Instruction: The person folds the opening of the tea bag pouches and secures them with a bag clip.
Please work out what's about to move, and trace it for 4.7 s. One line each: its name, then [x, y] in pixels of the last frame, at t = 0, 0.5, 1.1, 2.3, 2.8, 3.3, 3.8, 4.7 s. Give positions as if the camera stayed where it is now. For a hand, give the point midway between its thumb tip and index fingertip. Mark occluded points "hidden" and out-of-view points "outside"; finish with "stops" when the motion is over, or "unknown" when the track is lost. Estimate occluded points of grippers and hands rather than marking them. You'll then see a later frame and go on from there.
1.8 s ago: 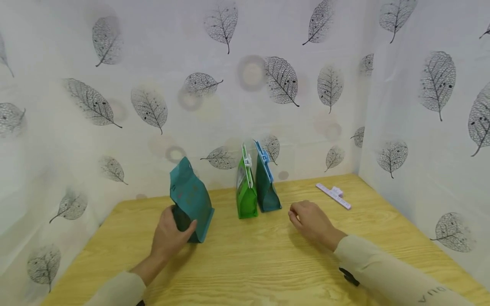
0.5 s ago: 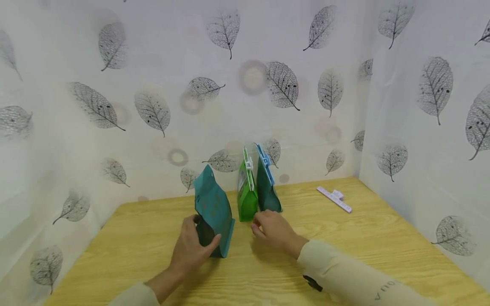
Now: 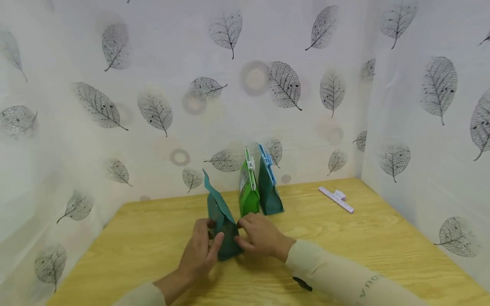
teal tea pouch with gold pattern: [222, 220] [227, 220] [245, 223] [252, 228] [252, 227] [252, 229] [253, 227] [253, 232]
left hand: [218, 229] [220, 230] [220, 224] [239, 229] [238, 229] [241, 230] [234, 201] [264, 203]
right hand: [238, 233] [251, 231] [268, 225] [276, 225] [276, 224] [275, 223] [277, 203] [271, 207]

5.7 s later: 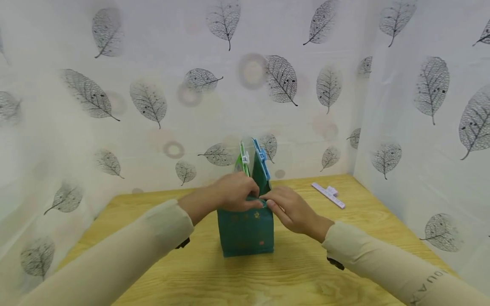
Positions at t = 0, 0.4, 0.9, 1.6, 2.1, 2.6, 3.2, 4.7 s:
left hand: [258, 206] [256, 207] [255, 208] [248, 203] [246, 195] [250, 201] [251, 203] [252, 208]
right hand: [263, 203] [260, 206] [261, 209] [263, 211] [269, 210] [268, 211] [271, 207] [329, 208]

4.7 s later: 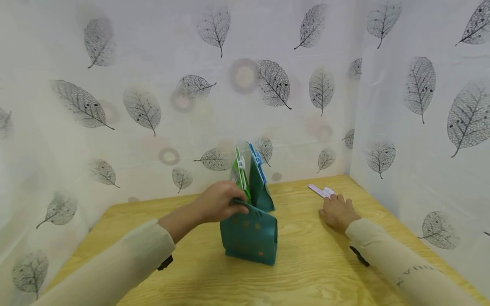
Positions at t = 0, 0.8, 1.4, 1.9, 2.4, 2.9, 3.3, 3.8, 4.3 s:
purple bag clip: [325, 194] [320, 204] [313, 208] [311, 211] [309, 209] [301, 204] [290, 203] [287, 198] [284, 195]
right hand: [325, 209] [324, 211] [319, 208] [313, 204] [310, 210] [302, 205] [294, 204] [291, 199] [290, 196]

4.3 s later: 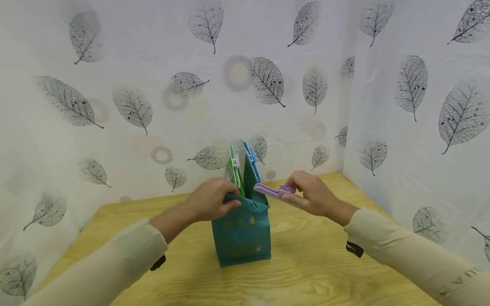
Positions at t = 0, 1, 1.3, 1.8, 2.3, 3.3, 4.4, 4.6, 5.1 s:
teal tea pouch with gold pattern: [241, 230] [242, 231] [241, 230] [241, 230] [241, 230] [241, 229] [230, 223] stops
purple bag clip: [279, 194] [270, 205] [264, 204] [250, 200] [249, 199] [250, 200] [227, 198] stops
left hand: [239, 205] [238, 206] [238, 201] [241, 200] [240, 203] [240, 197] [233, 228] [229, 222] [230, 219]
right hand: [285, 195] [276, 202] [269, 199] [254, 195] [252, 196] [262, 213] [240, 227] [241, 227] [262, 224]

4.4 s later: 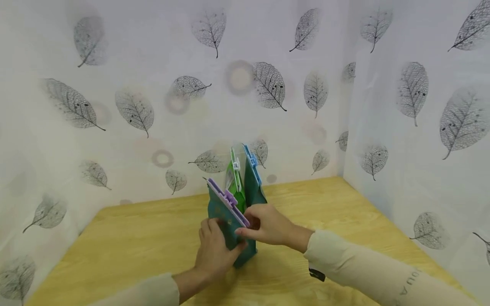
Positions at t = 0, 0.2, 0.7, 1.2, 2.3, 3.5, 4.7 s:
teal tea pouch with gold pattern: [231, 226] [230, 226] [230, 225] [227, 223] [211, 218] [211, 192] hidden
purple bag clip: [229, 201] [226, 203] [225, 202] [219, 200] [196, 198] [198, 174] hidden
left hand: [234, 232] [230, 226] [231, 223] [227, 223] [205, 226] [204, 201] unknown
right hand: [242, 230] [243, 230] [264, 228] [293, 217] stops

